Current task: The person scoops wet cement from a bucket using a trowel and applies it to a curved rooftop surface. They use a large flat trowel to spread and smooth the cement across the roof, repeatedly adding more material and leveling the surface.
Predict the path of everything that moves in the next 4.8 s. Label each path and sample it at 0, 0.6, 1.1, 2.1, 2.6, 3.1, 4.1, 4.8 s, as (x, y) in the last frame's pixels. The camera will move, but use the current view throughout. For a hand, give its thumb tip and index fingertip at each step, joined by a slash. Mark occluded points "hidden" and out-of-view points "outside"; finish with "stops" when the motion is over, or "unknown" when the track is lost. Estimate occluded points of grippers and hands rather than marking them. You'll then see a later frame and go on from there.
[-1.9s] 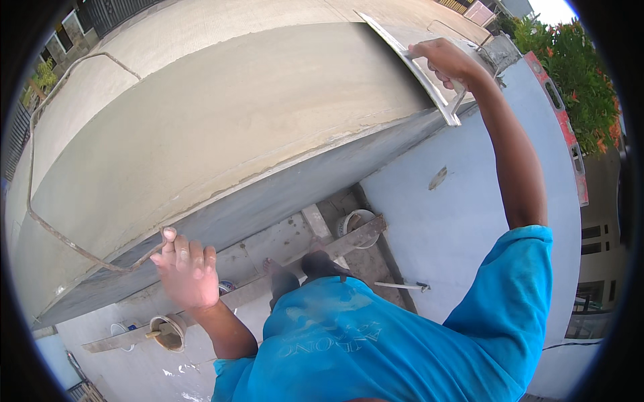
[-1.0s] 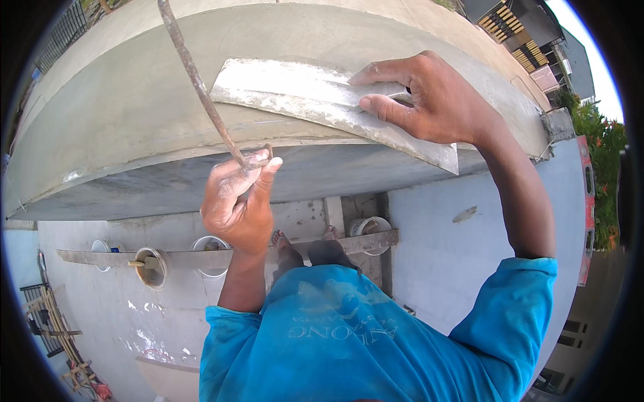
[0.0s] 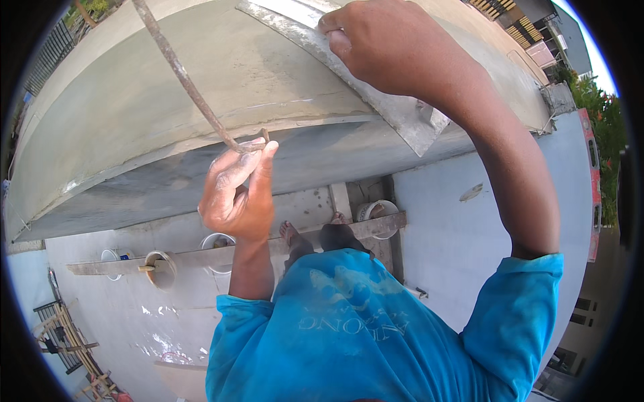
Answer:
large flat metal trowel: (347, 65) (513, 98) (354, 62) (350, 85) (439, 88) (480, 84) (423, 101) (484, 214)
left hand: (270, 148)/(257, 153) (252, 152)/(243, 151) (266, 146)/(254, 147) (264, 141)/(253, 136) (258, 147)/(250, 139) (220, 152)/(202, 145) (226, 148)/(206, 139) (407, 139)/(422, 105)
right hand: (337, 44)/(351, 53) (514, 80)/(511, 87) (364, 19)/(365, 38) (373, 33)/(368, 41) (422, 36)/(423, 49) (488, 67)/(475, 60) (437, 80)/(423, 77) (490, 228)/(483, 215)

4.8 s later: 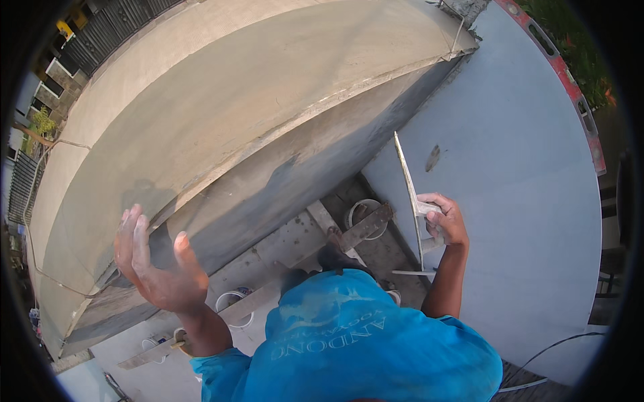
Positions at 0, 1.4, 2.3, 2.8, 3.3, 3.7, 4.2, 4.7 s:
large flat metal trowel: (415, 201) (452, 173) (468, 39) (438, 38) (459, 31) (430, 41) (492, 31) (234, 127)
left hand: (169, 234)/(134, 223) (440, 22)/(430, 16) (287, 193)/(279, 198) (264, 197)/(258, 198) (264, 193)/(257, 196) (258, 194)/(254, 195) (278, 187)/(269, 184) (274, 213)/(269, 209)
right hand: (427, 215)/(416, 201) (461, 177)/(450, 168) (464, 23)/(466, 30) (433, 22)/(436, 26) (451, 16)/(455, 20) (431, 20)/(428, 29) (499, 13)/(480, 7) (254, 112)/(245, 93)

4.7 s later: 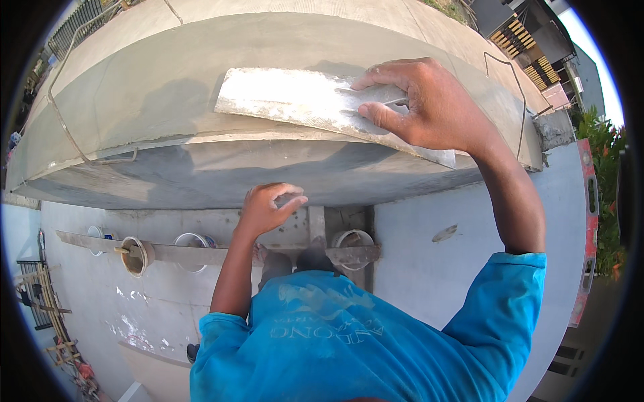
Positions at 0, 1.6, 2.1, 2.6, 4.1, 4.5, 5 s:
large flat metal trowel: (332, 106) (222, 74) (202, 102) (202, 102) hidden hidden hidden
cement bucket with small wooden-handled trowel: (135, 256) (135, 256) hidden hidden (134, 263) (120, 296) (120, 337)
right hand: (370, 109)/(367, 86) (212, 71)/(223, 52) (201, 195)/(192, 177) (263, 221)/(261, 220) (157, 256)/(161, 254) (139, 303)/(142, 301) (127, 320)/(126, 316)

